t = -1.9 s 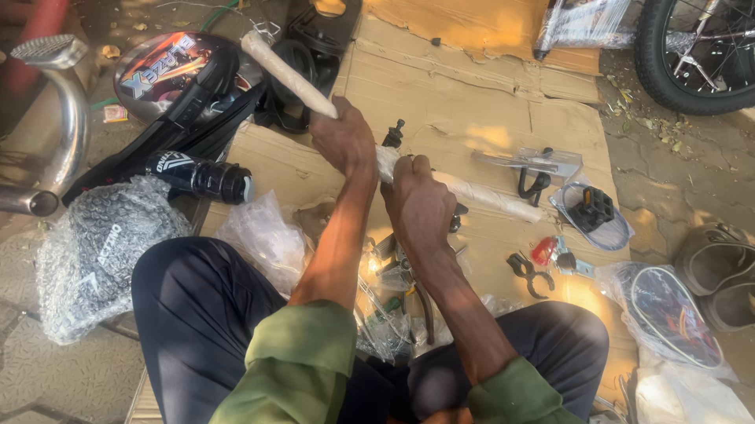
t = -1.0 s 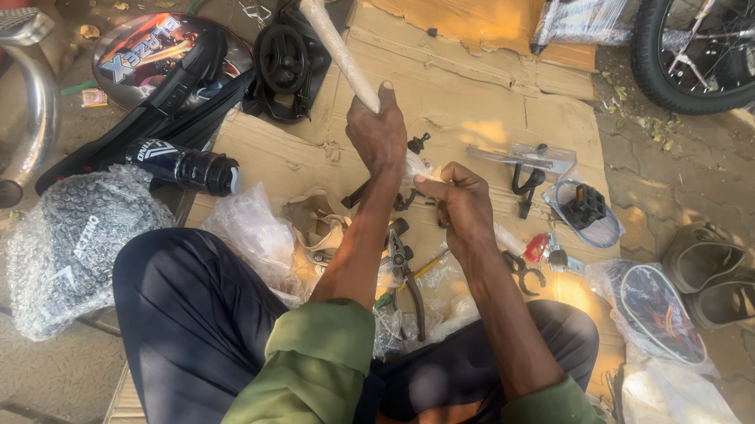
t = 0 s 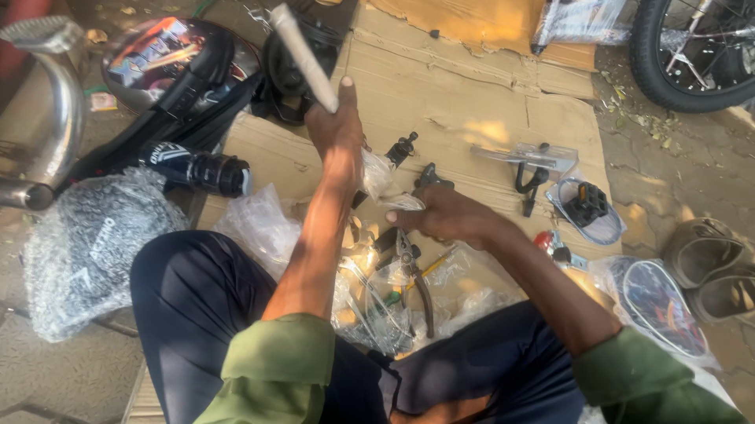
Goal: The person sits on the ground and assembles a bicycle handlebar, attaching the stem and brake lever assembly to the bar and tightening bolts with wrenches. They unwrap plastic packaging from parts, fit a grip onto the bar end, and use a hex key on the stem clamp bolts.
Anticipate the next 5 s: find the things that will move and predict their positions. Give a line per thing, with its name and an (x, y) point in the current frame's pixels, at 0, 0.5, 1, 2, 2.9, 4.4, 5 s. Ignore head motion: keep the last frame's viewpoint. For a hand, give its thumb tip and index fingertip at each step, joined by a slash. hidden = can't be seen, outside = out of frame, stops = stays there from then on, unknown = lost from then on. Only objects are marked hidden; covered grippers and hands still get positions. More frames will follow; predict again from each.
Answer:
black bicycle handlebar with stem: (368, 171) (355, 173) (331, 177) (331, 174) (344, 159) (413, 180) (397, 190)
brown paper and plastic wrapping: (383, 188) (373, 205) (359, 232) (365, 244) (399, 226) (393, 193) (399, 260)
left hand: (348, 80)/(353, 105) (352, 84)/(345, 107) (322, 93)/(315, 105) (323, 93)/(317, 102) (323, 92)/(322, 99) (398, 184)/(382, 173) (387, 138)/(350, 117)
right hand: (394, 214)/(418, 219) (405, 246)/(415, 228) (408, 278)/(372, 295) (441, 342)/(418, 347) (479, 300)/(488, 279) (424, 190)/(398, 201) (392, 213)/(399, 192)

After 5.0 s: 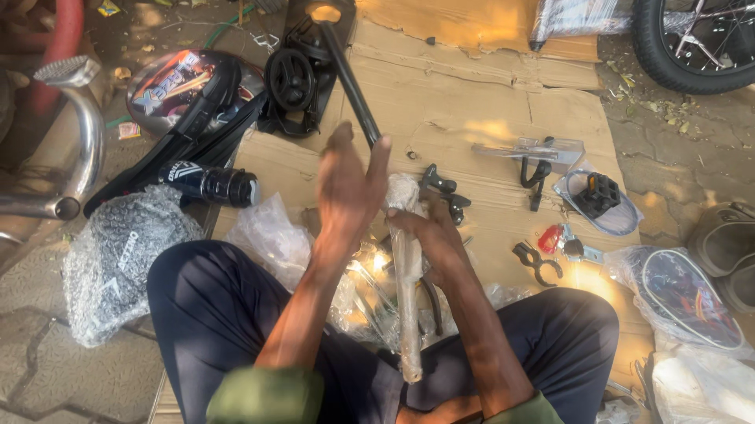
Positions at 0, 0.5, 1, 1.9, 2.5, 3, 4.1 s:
black bicycle handlebar with stem: (399, 191) (387, 187) (368, 154) (375, 184) (341, 185) (356, 157) (359, 128)
brown paper and plastic wrapping: (406, 259) (400, 261) (441, 312) (428, 339) (428, 339) (391, 305) (348, 276)
left hand: (384, 141)/(348, 125) (376, 106)/(366, 119) (338, 90)/(339, 106) (369, 100)/(365, 110) (334, 105)/(329, 115) (315, 89)/(309, 117) (309, 113)/(313, 115)
right hand: (395, 213)/(402, 193) (405, 207)/(409, 200) (482, 372)/(486, 358) (424, 180)/(425, 164) (440, 219)/(439, 225) (405, 309)/(399, 276) (470, 133)/(472, 115)

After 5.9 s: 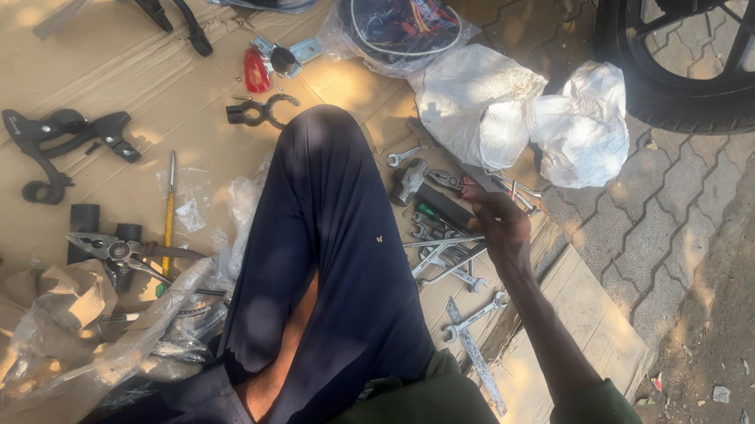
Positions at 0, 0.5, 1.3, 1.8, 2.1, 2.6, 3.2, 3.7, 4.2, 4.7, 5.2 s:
black bicycle handlebar with stem: hidden hidden outside outside outside outside outside outside outside (40, 116) (46, 109)
silver offset ring wrench: hidden hidden (274, 146) (194, 148) (74, 56) (73, 95) (72, 77) outside outside outside outside
right hand: (479, 206)/(477, 200) (457, 218)/(459, 213) (271, 152)/(257, 141) (185, 139)/(171, 144) (75, 9)/(55, 33) (89, 53)/(71, 70) outside/(65, 7) outside outside outside outside

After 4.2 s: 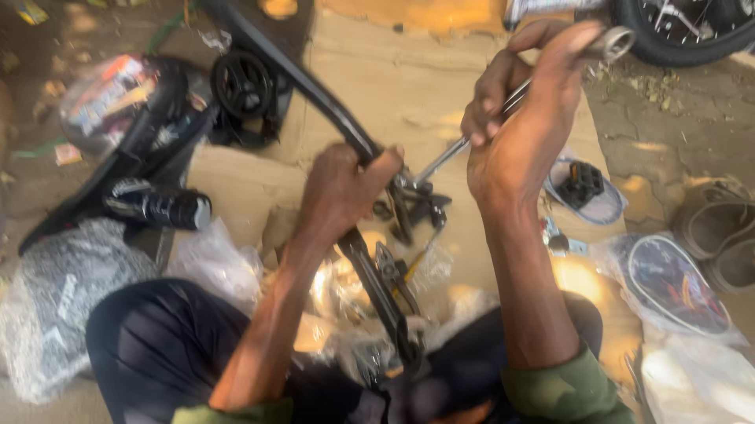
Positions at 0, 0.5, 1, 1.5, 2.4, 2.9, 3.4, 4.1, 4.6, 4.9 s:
black bicycle handlebar with stem: (377, 171) (437, 176) (438, 173) (443, 185) (421, 167) (418, 163) (463, 168) (450, 171) (422, 157) (432, 166)
silver offset ring wrench: (513, 108) (578, 145) (520, 120) (450, 193) (530, 169) (503, 180) (598, 127) (476, 175) (538, 169) (501, 190)
left hand: (397, 152)/(393, 180) (465, 158)/(436, 168) (463, 156)/(442, 159) (440, 160)/(430, 157) (457, 137)/(421, 156) (449, 127)/(418, 165) (485, 154)/(455, 165) (465, 152)/(451, 140) (458, 131)/(419, 162) (462, 140)/(438, 161)
right hand: (584, 45)/(525, 71) (580, 83)/(613, 124) (444, 84)/(495, 121) (398, 164)/(413, 159) (615, 148)/(578, 149) (557, 171)/(541, 181) (562, 84)/(572, 117) (428, 143)/(433, 140) (637, 136)/(595, 135) (558, 182)/(540, 186)

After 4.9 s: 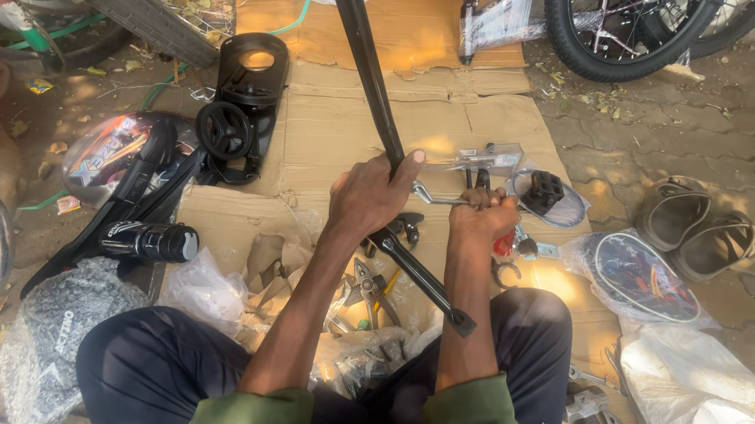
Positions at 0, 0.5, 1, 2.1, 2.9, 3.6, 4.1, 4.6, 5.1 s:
black bicycle handlebar with stem: (396, 183) (398, 180) (394, 190) (339, 182) (359, 184) (369, 215) (356, 172) stops
silver offset ring wrench: (470, 201) (438, 134) (479, 241) (467, 255) stops
left hand: (418, 157)/(403, 179) (417, 163)/(402, 176) (413, 178)/(410, 185) (358, 185)/(354, 180) (247, 188)/(240, 198) (247, 222)/(241, 231) (245, 180)/(239, 176) (245, 180)/(236, 176) (257, 189)/(251, 167)
right hand: (522, 190)/(505, 194) (445, 75)/(433, 113) (473, 194)/(468, 215) (455, 192)/(474, 179) (472, 180)/(486, 188) (487, 221)/(490, 218) (465, 164)/(481, 170) (462, 159)/(474, 160) (462, 161)/(480, 168)

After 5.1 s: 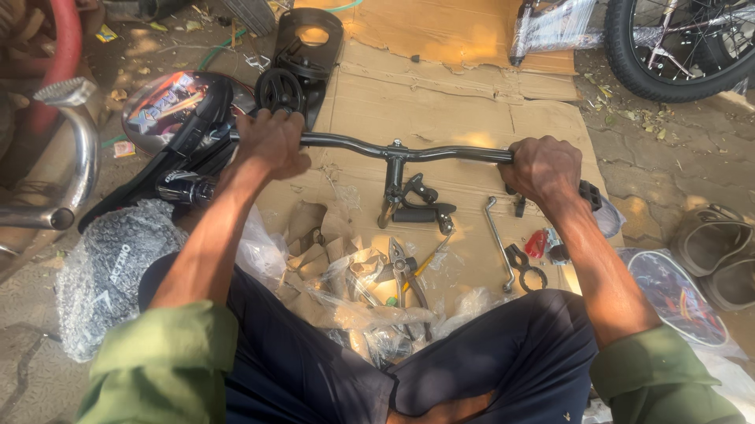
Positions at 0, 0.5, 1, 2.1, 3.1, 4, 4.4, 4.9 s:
black bicycle handlebar with stem: (396, 154) (386, 155) (361, 125) (387, 148) (369, 137) (380, 130) (361, 133) (354, 141)
silver offset ring wrench: (499, 244) (499, 244) (498, 242) (510, 257) (452, 146) (470, 64) (428, 148) (399, 184)
left hand: (299, 158)/(296, 137) (403, 165)/(388, 147) (384, 132)/(379, 127) (408, 142)/(411, 137) (387, 122)/(371, 118) (401, 120)/(385, 110) (380, 115)/(361, 122) (371, 119)/(356, 146)
right hand: (503, 157)/(520, 166) (492, 168)/(512, 158) (498, 240)/(510, 233) (516, 229)/(520, 216) (402, 147)/(407, 149) (422, 135)/(420, 132) (392, 145)/(399, 149) (389, 178)/(391, 184)

